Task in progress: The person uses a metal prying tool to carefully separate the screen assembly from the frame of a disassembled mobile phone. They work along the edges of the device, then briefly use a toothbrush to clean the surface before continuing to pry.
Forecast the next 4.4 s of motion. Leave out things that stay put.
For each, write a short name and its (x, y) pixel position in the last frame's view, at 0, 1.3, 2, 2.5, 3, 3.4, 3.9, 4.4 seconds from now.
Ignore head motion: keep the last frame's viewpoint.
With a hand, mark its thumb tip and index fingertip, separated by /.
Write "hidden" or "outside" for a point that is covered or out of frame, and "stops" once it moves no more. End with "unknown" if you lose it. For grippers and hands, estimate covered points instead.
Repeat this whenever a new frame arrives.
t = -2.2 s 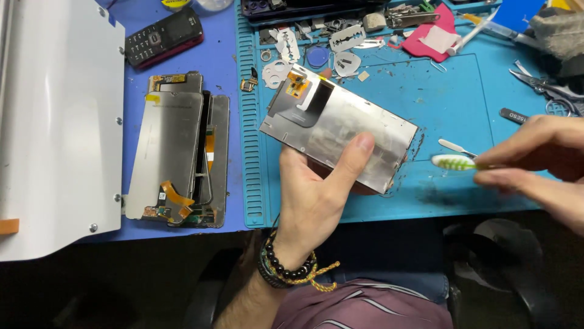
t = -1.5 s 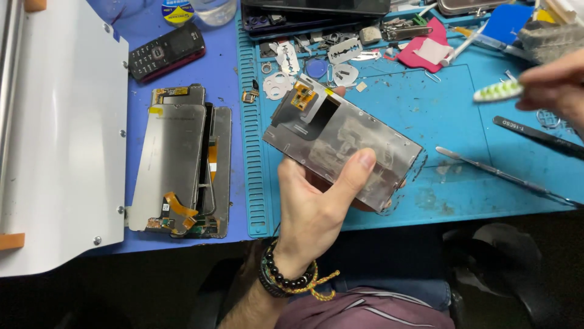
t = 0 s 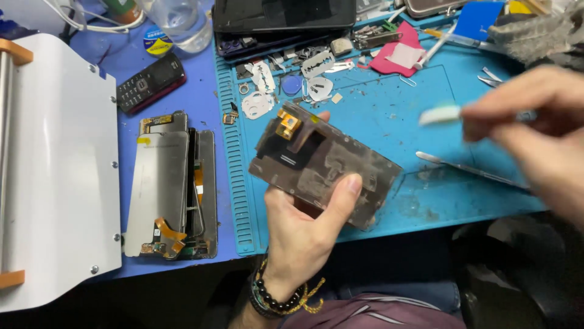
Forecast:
phone screen assembly with silver back and black flex cable: (325, 164) (348, 193) (337, 174) (347, 169) (374, 160) (364, 147) (364, 145) (369, 153)
white and green toothbrush: (467, 113) (502, 125) (487, 150) stops
metal prying tool: (488, 176) (488, 176) (488, 176) (504, 182) (515, 186) (502, 180) (485, 148) (490, 154)
left hand: (355, 174)/(325, 117) (360, 214)/(280, 112) (344, 196)/(280, 130) (355, 210)/(315, 150) (414, 217)/(392, 193) (399, 189)/(393, 174) (414, 197)/(397, 176) (407, 190)/(369, 111)
right hand: (454, 124)/(449, 126) (511, 135)/(504, 126) (506, 185)/(495, 161) unknown

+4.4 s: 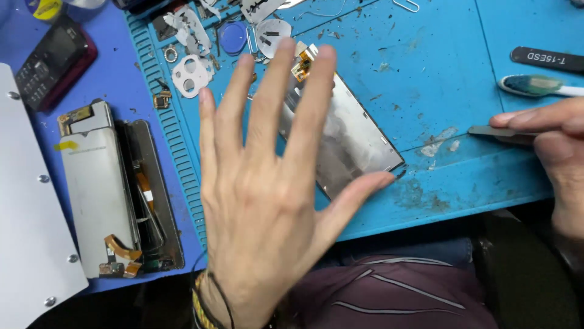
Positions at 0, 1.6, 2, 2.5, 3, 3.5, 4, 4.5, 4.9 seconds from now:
phone screen assembly with silver back and black flex cable: (336, 126) (321, 145) (321, 145) (322, 151) stops
metal prying tool: (538, 140) (485, 202) (475, 218) (478, 216) (460, 215) (467, 219) (469, 212) (449, 194) (469, 218)
left hand: (395, 171)/(326, 60) (384, 203)/(385, 194) (383, 199)/(388, 188) (383, 198)/(387, 192) (387, 195)/(386, 190) (387, 197)/(391, 191) (384, 195)/(391, 190) (385, 199)/(388, 200) (387, 198)/(388, 200)
right hand: (550, 124)/(519, 121) (513, 248)/(497, 201) (515, 252)/(469, 215) (510, 254)/(469, 217) (476, 251)/(442, 205) (474, 250)/(440, 208) (460, 243)/(431, 203) (440, 238)/(422, 207) (457, 253)/(443, 226)

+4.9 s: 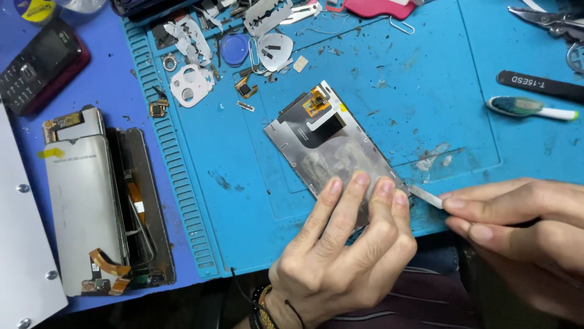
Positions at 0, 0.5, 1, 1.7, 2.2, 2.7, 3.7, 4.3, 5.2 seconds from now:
metal prying tool: (484, 222) (516, 250) (485, 223) (485, 226) (523, 207) (510, 204) (498, 212) (509, 208) (504, 205)
right hand: (468, 256)/(455, 230) (492, 195)/(487, 175) (458, 241)/(471, 242) (459, 250)/(460, 243) (476, 203)/(518, 196) (445, 182)/(438, 192) (438, 196)/(451, 206) (435, 201)/(476, 207) (429, 200)/(478, 201)

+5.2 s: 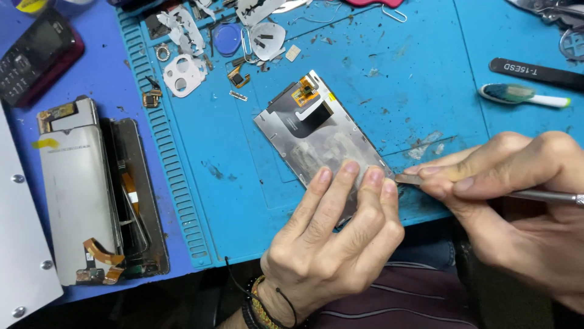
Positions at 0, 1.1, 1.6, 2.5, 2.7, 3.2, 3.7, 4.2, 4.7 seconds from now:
metal prying tool: (500, 191) (504, 197) (513, 188) (505, 191) (505, 191) (501, 203) (505, 201) (498, 201) (496, 205)
right hand: (426, 188)/(475, 187) (428, 189)/(470, 192) (435, 177)/(473, 198) (426, 188)/(472, 193) (423, 188)/(470, 192) (428, 195)/(470, 205) (431, 196)/(473, 207) (426, 181)/(425, 194) (424, 177)/(423, 197)

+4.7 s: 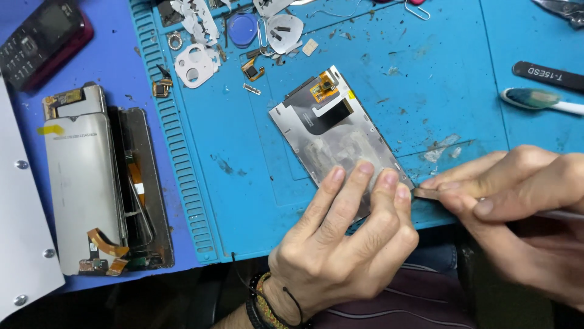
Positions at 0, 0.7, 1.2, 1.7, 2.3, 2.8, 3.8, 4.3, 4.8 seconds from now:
metal prying tool: (520, 208) (523, 197) (518, 195) (515, 208) (517, 215) (527, 200) (508, 232) (511, 223) (520, 214)
left hand: (407, 196)/(404, 200) (403, 205)/(391, 216) (393, 213)/(387, 219) (395, 216)/(386, 224) (398, 211)/(388, 223) (394, 212)/(386, 219) (396, 219)/(386, 228) (397, 226)/(386, 226) (394, 221)/(383, 224)
right hand: (444, 176)/(441, 197) (458, 170)/(454, 195) (455, 178)/(453, 198) (451, 183)/(453, 208) (444, 192)/(469, 213) (457, 177)/(457, 202) (440, 216)/(479, 229) (446, 204)/(486, 217) (445, 194)/(474, 227)

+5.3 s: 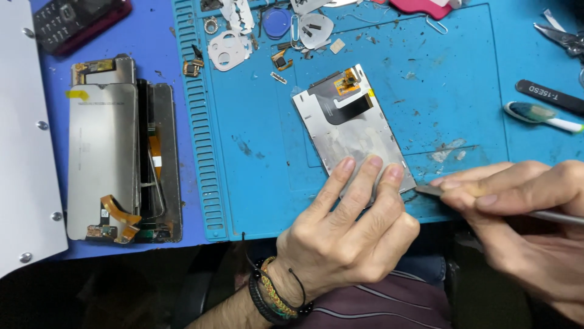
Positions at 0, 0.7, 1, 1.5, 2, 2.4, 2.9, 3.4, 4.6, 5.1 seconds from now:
metal prying tool: (518, 211) (516, 209) (511, 218) (515, 212) (514, 212) (515, 212) (523, 197) (499, 202) (472, 199) (467, 199)
left hand: (407, 212)/(393, 215) (407, 210)/(392, 216) (403, 210)/(393, 217) (404, 209)/(393, 216) (405, 207)/(393, 215) (406, 201)/(393, 216) (409, 193)/(414, 191) (400, 180)/(403, 168) (393, 177)/(393, 170) (396, 179)/(395, 177)
right hand: (443, 200)/(493, 213) (451, 187)/(462, 202) (452, 185)/(459, 214) (449, 183)/(452, 206) (453, 182)/(452, 205) (452, 187)/(460, 205) (459, 178)/(465, 197) (457, 203)/(462, 190) (455, 221)/(441, 190) (449, 223)/(443, 192)

